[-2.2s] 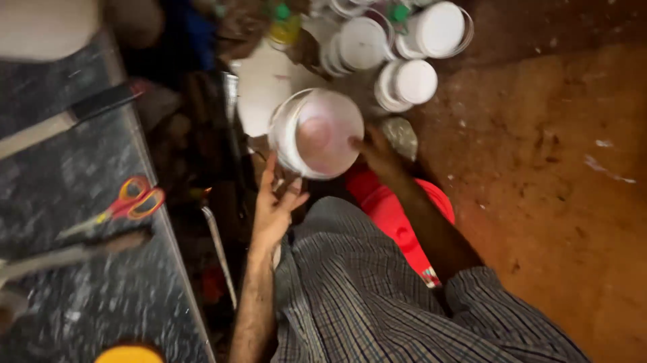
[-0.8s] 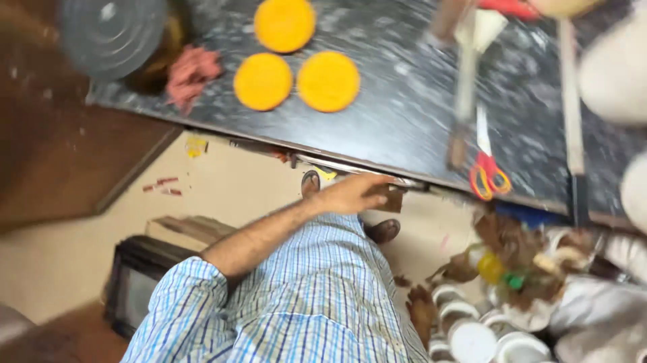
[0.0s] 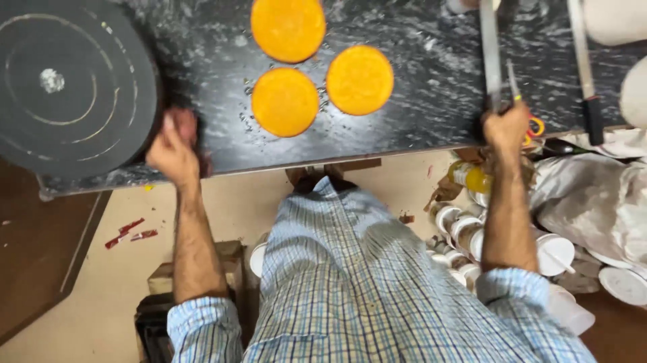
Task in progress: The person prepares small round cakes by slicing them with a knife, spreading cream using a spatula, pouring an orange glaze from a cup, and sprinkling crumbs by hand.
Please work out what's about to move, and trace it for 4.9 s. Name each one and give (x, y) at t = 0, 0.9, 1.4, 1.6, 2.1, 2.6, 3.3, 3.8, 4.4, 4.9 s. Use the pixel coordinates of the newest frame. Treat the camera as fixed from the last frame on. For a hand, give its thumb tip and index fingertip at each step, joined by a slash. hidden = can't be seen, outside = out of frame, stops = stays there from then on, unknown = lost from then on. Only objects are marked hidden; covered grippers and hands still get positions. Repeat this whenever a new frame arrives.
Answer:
reddish cleaning rag: (185, 136) (187, 155) (181, 206) (206, 187) (201, 153) (182, 137) (197, 125) stops
long knife with wooden handle: (491, 66) (388, 120) (227, 150) (209, 162) (247, 195) (417, 147) (453, 45) stops
large white bucket of cream: (617, 19) (617, 19) (617, 19) (617, 19) (617, 19) (617, 19) (617, 19) (617, 19) (617, 19) outside
left hand: (169, 117)/(175, 130) (192, 167)/(172, 153) (194, 199)/(201, 183) (238, 179)/(223, 160) (208, 138)/(214, 130) (211, 131)/(159, 132) (222, 104)/(195, 78) unknown
right hand: (492, 112)/(501, 106) (383, 176)/(384, 183) (258, 197)/(266, 203) (249, 217)/(262, 218) (284, 232)/(293, 231) (435, 210)/(436, 204) (508, 113)/(524, 92) outside outside outside

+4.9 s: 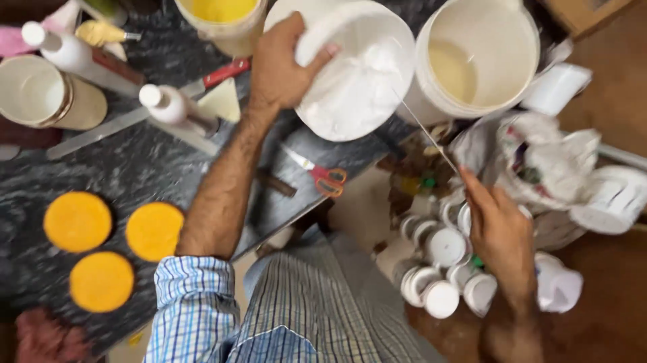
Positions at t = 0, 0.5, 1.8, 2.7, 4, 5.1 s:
reddish cleaning rag: (49, 338) (49, 338) (49, 338) (49, 338) (49, 338) (32, 334)
blue-handled icing spatula: (435, 143) (359, 204) (207, 288) (198, 221) (119, 280) (129, 289)
large white bucket of cream: (346, 67) (336, 119) (326, 94) stops
round orange cake layer: (156, 231) (156, 231) (187, 207) (182, 219) stops
left hand: (332, 44)/(303, 35) (353, 146)/(316, 127) (191, 209)/(170, 211) (117, 285)/(91, 291) (128, 287)/(110, 286) (76, 327)/(24, 335)
right hand: (471, 199)/(463, 168) (385, 235)/(381, 209) (226, 340)/(222, 292) (232, 252)/(221, 236) (171, 309)/(154, 291) (182, 304)/(156, 299)

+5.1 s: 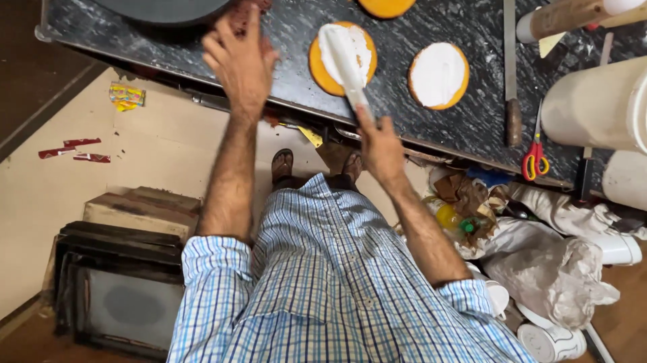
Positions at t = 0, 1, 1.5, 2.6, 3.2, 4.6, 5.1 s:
reddish cleaning rag: (248, 18) (247, 34) (245, 32) (238, 21) (235, 20) (247, 31) (249, 26)
blue-handled icing spatula: (349, 79) (367, 81) (346, 97) (458, 106) (418, 108) (368, 88) (384, 69)
left hand: (277, 57)/(253, 12) (269, 54)/(224, 13) (265, 52)/(223, 9) (260, 53)/(216, 10) (262, 54)/(213, 11) (268, 53)/(225, 11) (272, 54)/(226, 11)
right hand: (365, 135)/(361, 110) (378, 131)/(373, 104) (382, 127)/(369, 109) (446, 149)/(457, 129) (421, 158)/(427, 135) (381, 137)/(381, 114) (386, 122)/(386, 96)

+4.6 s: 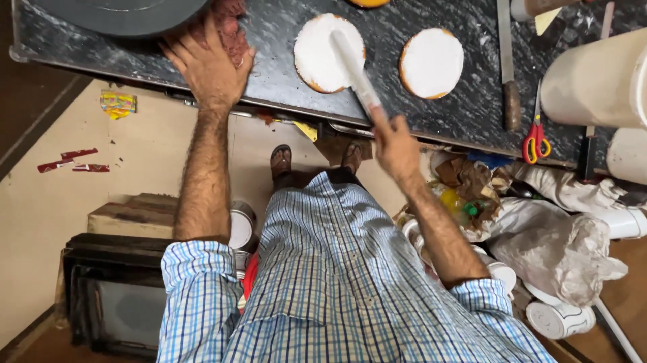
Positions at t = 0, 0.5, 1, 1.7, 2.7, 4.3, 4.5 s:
reddish cleaning rag: (229, 30) (231, 26) (223, 20) (211, 17) (220, 122) hidden hidden
blue-handled icing spatula: (359, 81) (374, 60) (378, 99) (428, 93) hidden hidden hidden
left hand: (253, 52)/(204, 12) (257, 53)/(204, 12) (250, 52)/(200, 10) (241, 53)/(191, 9) (186, 106)/(211, 85) unknown
right hand: (376, 131)/(374, 107) (379, 115)/(378, 89) (392, 153)/(394, 128) (425, 145)/(431, 122) (609, 78)/(611, 62) (432, 265)/(423, 261) (434, 264)/(426, 255)

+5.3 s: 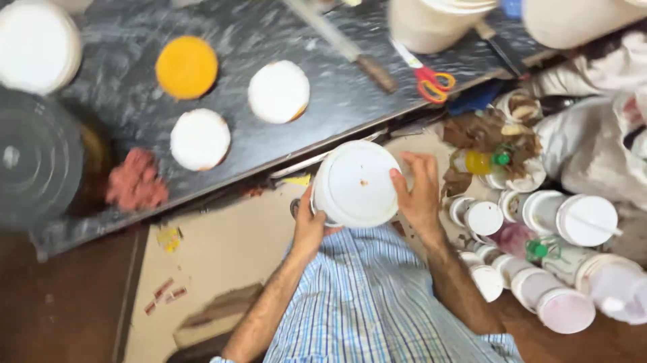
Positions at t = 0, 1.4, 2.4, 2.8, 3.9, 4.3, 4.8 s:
small white pail of crumbs: (350, 189) (282, 191) (162, 251) (157, 258) (160, 252) (226, 230) (206, 227)
round white lid with brown speck: (362, 184) (360, 90) stops
left hand: (323, 214)/(316, 186) (276, 227)/(250, 198) (191, 294)/(151, 290) (189, 305)/(145, 300) (190, 301)/(148, 294) (237, 277)/(196, 254) (226, 267)/(186, 251)
right hand: (392, 180)/(399, 163) (296, 196)/(287, 189) (295, 81)/(292, 80) (304, 76)/(301, 76) (303, 89)/(300, 87) (252, 214)/(235, 213) (220, 208)/(216, 205)

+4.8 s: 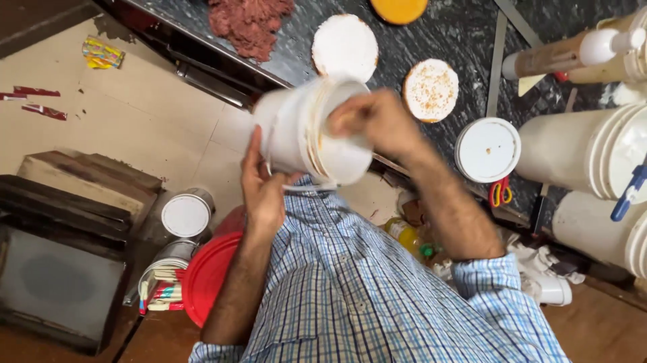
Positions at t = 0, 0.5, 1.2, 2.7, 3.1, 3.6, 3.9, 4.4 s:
small white pail of crumbs: (313, 133) (220, 105) (217, 109) (290, 154) (339, 170) (380, 185) (405, 203) (407, 267)
round white lid with brown speck: (488, 150) (488, 150) (488, 150) (488, 150) (488, 150) (507, 156) (458, 216) (422, 278)
left hand: (285, 178)/(256, 128) (208, 170)/(160, 131) (202, 174)/(155, 133) (251, 195)/(230, 147) (296, 202)/(292, 152) (334, 202)/(344, 161) (366, 205)/(384, 171) (425, 257)/(417, 244)
right hand: (340, 130)/(336, 123) (374, 26)/(371, 27) (359, 23)/(354, 22) (423, 42)/(424, 39) (461, 96)/(473, 89) (469, 178)/(478, 167) (436, 254)/(445, 238) (420, 277)/(414, 280)

